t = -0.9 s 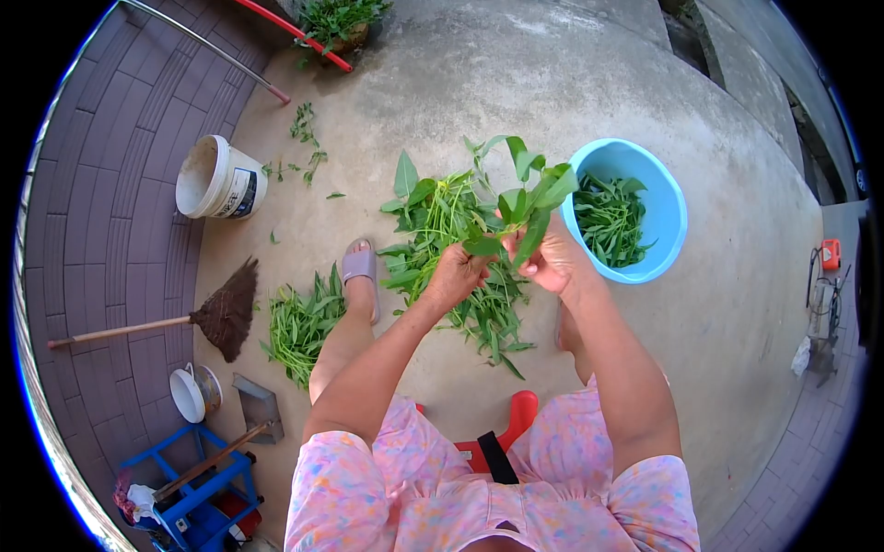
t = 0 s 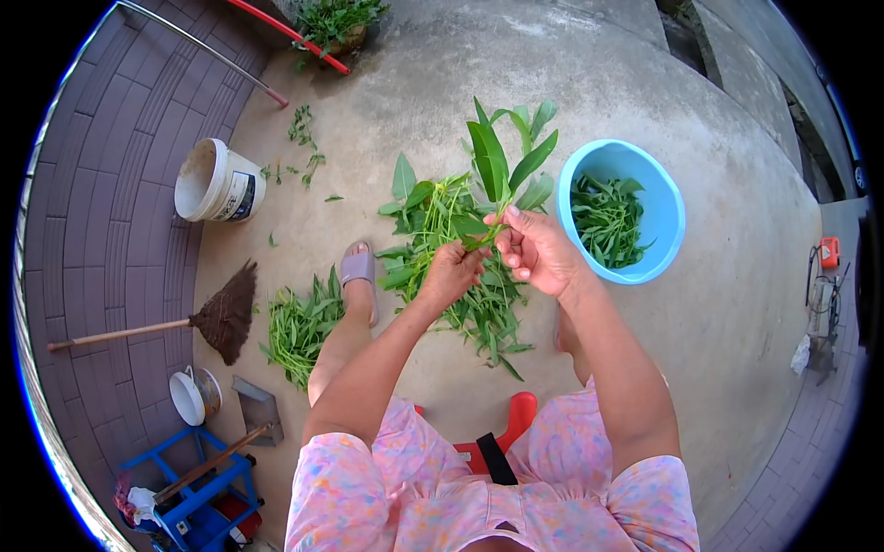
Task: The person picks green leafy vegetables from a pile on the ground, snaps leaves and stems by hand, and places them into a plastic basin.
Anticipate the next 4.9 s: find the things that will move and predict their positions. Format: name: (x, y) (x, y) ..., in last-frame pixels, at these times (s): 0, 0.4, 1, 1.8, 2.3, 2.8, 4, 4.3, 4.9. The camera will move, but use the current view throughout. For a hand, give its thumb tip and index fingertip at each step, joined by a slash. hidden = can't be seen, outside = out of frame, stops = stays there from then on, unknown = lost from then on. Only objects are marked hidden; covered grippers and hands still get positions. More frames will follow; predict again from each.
leafy water spinach stalk: (503, 200) (516, 206) (521, 208) (493, 214) (498, 220) (498, 223) (463, 197) (443, 193) (488, 212)
handful of plucked green leaves: hidden hidden (543, 303) (536, 287) (543, 291) (569, 286) (542, 282) stops
left hand: (486, 247)/(492, 247) (477, 242)/(485, 235) (474, 243)/(483, 233) (465, 237)/(471, 224) (465, 242)/(468, 224) (464, 242)/(470, 228) (454, 224)/(460, 219) (455, 225)/(460, 220) (466, 234)/(470, 222)
right hand: (516, 205)/(493, 223) (511, 216)/(500, 223) (502, 246)/(502, 260) (502, 235)/(498, 245) (508, 242)/(513, 246) (548, 228)/(541, 232) (513, 258)/(521, 262) (483, 272)/(496, 280) (500, 217)/(490, 229)

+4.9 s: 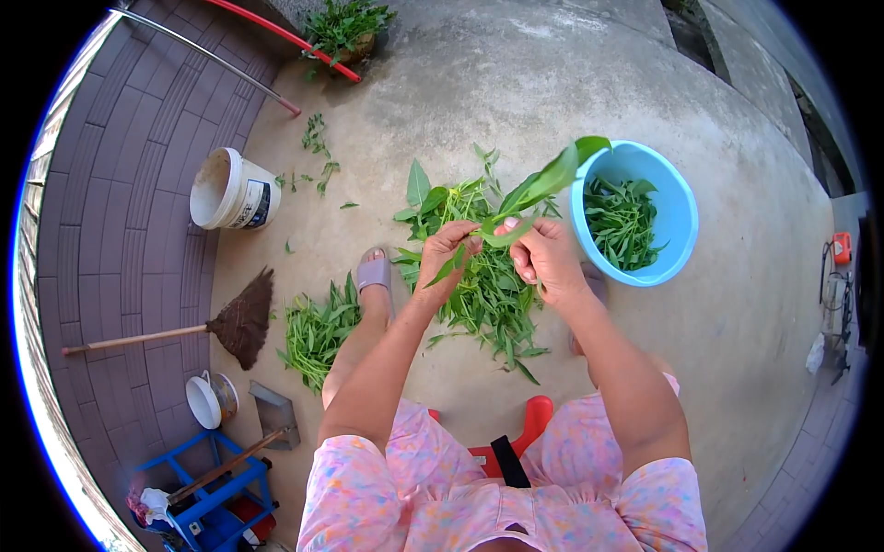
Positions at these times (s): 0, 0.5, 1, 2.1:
leafy water spinach stalk: (500, 218) (484, 227) (489, 230) (474, 205)
handful of plucked green leaves: (553, 286) (553, 285) (553, 298) (606, 259)
left hand: (479, 240)/(483, 228) (462, 235)/(470, 219) (466, 237)/(475, 223) (455, 228)/(457, 220)
right hand: (512, 223)/(502, 235) (516, 238)/(503, 249) (521, 237)/(520, 251) (627, 191)/(614, 200)

